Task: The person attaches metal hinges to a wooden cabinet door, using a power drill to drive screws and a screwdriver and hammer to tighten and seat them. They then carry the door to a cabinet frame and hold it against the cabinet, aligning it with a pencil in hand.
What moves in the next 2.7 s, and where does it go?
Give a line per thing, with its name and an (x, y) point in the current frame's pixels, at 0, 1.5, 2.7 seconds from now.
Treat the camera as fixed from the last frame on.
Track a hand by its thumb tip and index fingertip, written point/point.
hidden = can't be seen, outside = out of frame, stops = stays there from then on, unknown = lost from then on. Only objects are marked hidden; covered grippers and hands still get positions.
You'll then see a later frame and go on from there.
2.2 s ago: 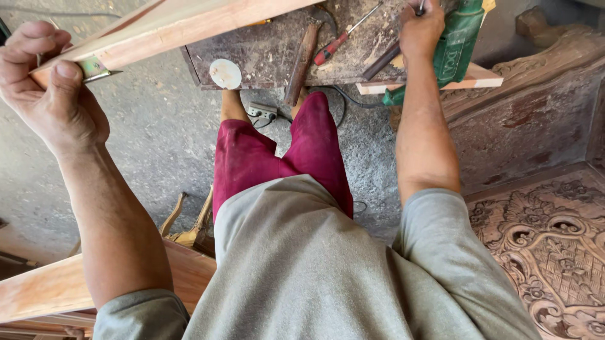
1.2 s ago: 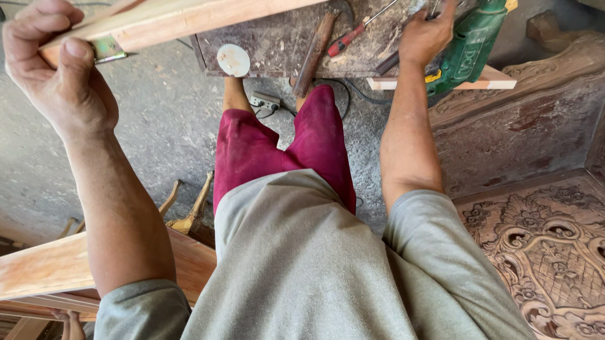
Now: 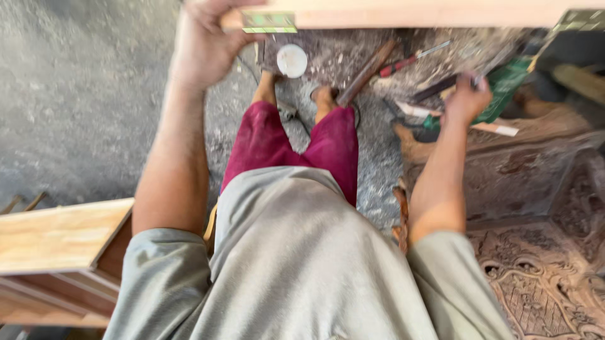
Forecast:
light wooden cabinet door with hinges: (406, 13) (355, 0) (417, 8)
black-handled screwdriver: (475, 83) outside hidden
left hand: (267, 35)/(261, 6) (291, 2)/outside (268, 10)/outside
right hand: (468, 65)/(469, 62) outside (413, 71)/(413, 76)

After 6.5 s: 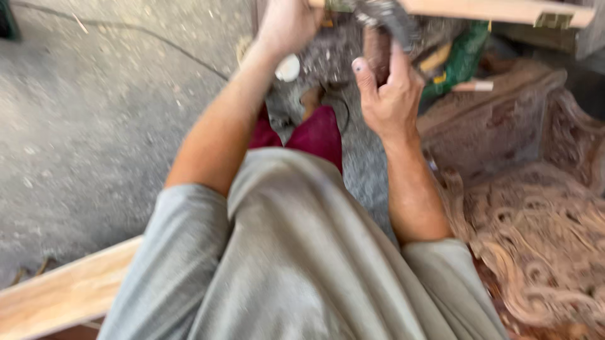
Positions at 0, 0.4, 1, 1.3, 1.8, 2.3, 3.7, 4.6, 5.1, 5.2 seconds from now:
light wooden cabinet door with hinges: (454, 8) (419, 7) (366, 6) (397, 2) outside outside outside outside outside outside
black-handled screwdriver: hidden (400, 52) (400, 52) (418, 44) (414, 65) (379, 36) outside outside outside outside
claw hammer with wooden handle: (379, 40) (369, 76) (346, 57) stops
left hand: (328, 2)/(320, 3) outside outside (319, 11)/outside (324, 10)/outside (339, 15)/outside outside outside outside outside
right hand: (360, 63)/(393, 29) (361, 95)/(378, 67) (387, 58)/(403, 47) (393, 61)/(416, 50) (431, 84)/(436, 73) (383, 49)/(385, 30) outside (353, 5)/outside outside (370, 7)/outside

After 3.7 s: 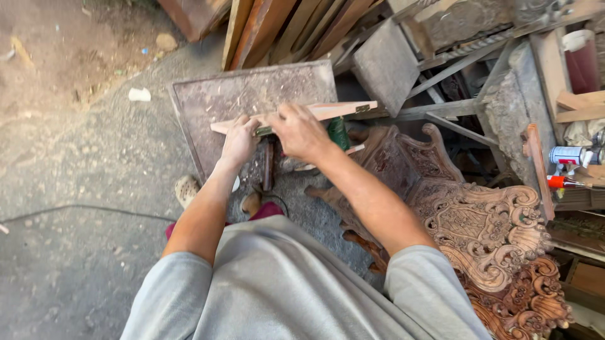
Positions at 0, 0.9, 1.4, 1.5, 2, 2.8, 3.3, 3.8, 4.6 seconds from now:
light wooden cabinet door with hinges: (307, 113) (305, 114) (282, 120) (281, 120) (282, 122) (270, 123) (269, 126) (262, 127) (260, 119)
black-handled screwdriver: (268, 128) (263, 128) (275, 127) (269, 128) (283, 123) (277, 129) (277, 132) (294, 120) (280, 115)
left hand: (258, 134)/(261, 123) (260, 131)/(262, 123) (257, 132)/(261, 120) (258, 131)/(262, 119) (259, 130)/(261, 121) (262, 134)/(260, 124) (264, 132)/(262, 128) (264, 125)/(263, 124) (260, 118)/(260, 115)
right hand: (273, 124)/(267, 112) (268, 135)/(271, 124) (277, 129)/(271, 113) (279, 133)/(272, 125) (285, 123)/(283, 111) (291, 130)/(277, 120) (285, 145)/(268, 136) (306, 126)/(293, 116) (288, 116)/(274, 104)

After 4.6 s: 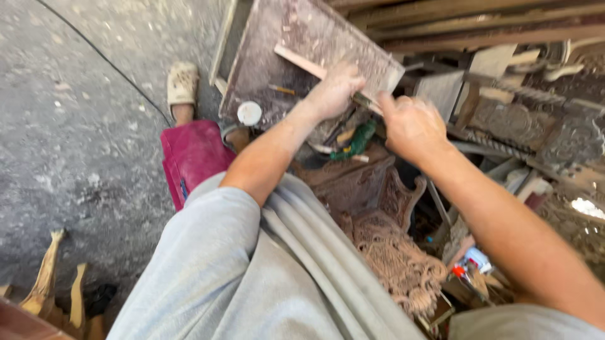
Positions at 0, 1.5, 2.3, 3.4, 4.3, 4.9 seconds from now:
black-handled screwdriver: (376, 105) (380, 118) (394, 109) (382, 118) (387, 118) (388, 128)
right hand: (391, 117)/(388, 95) (387, 125)/(392, 98) (390, 121)/(386, 102) (387, 127)/(382, 109) (393, 119)/(395, 97) (388, 131)/(392, 105)

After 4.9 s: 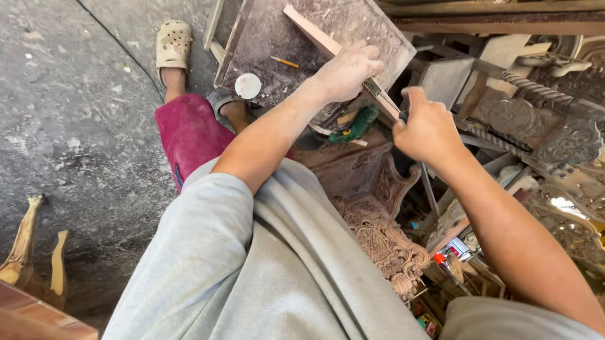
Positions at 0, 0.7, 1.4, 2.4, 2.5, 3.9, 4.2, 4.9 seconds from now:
light wooden cabinet door with hinges: (361, 76) (363, 72) (371, 71) (370, 75) (366, 73) (384, 103) (380, 103) (374, 104)
black-handled screwdriver: (399, 113) (401, 105) (404, 98) (403, 106) (406, 105) (401, 109) (398, 114) (335, 113)
left hand: (362, 77)/(373, 76) (366, 77)/(376, 75) (376, 74)/(379, 74) (370, 76)/(378, 76) (373, 74)/(379, 77) (352, 89)/(353, 77) unknown
right hand: (399, 117)/(407, 88) (406, 109)/(413, 89) (413, 107)/(414, 80) (411, 111)/(404, 98) (409, 109)/(407, 96) (388, 115)/(401, 106) (390, 110)/(397, 108) (327, 109)/(326, 114)

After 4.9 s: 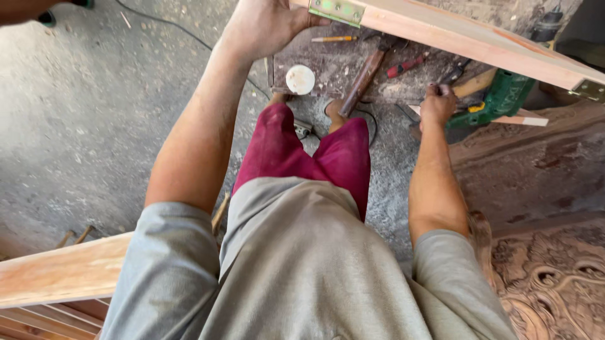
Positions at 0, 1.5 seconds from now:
light wooden cabinet door with hinges: (454, 33) (485, 30)
claw hammer with wooden handle: (366, 76) (411, 36)
left hand: (326, 22)/(321, 4) (356, 14)/outside
right hand: (431, 73)/(431, 81) (384, 67)/(415, 15)

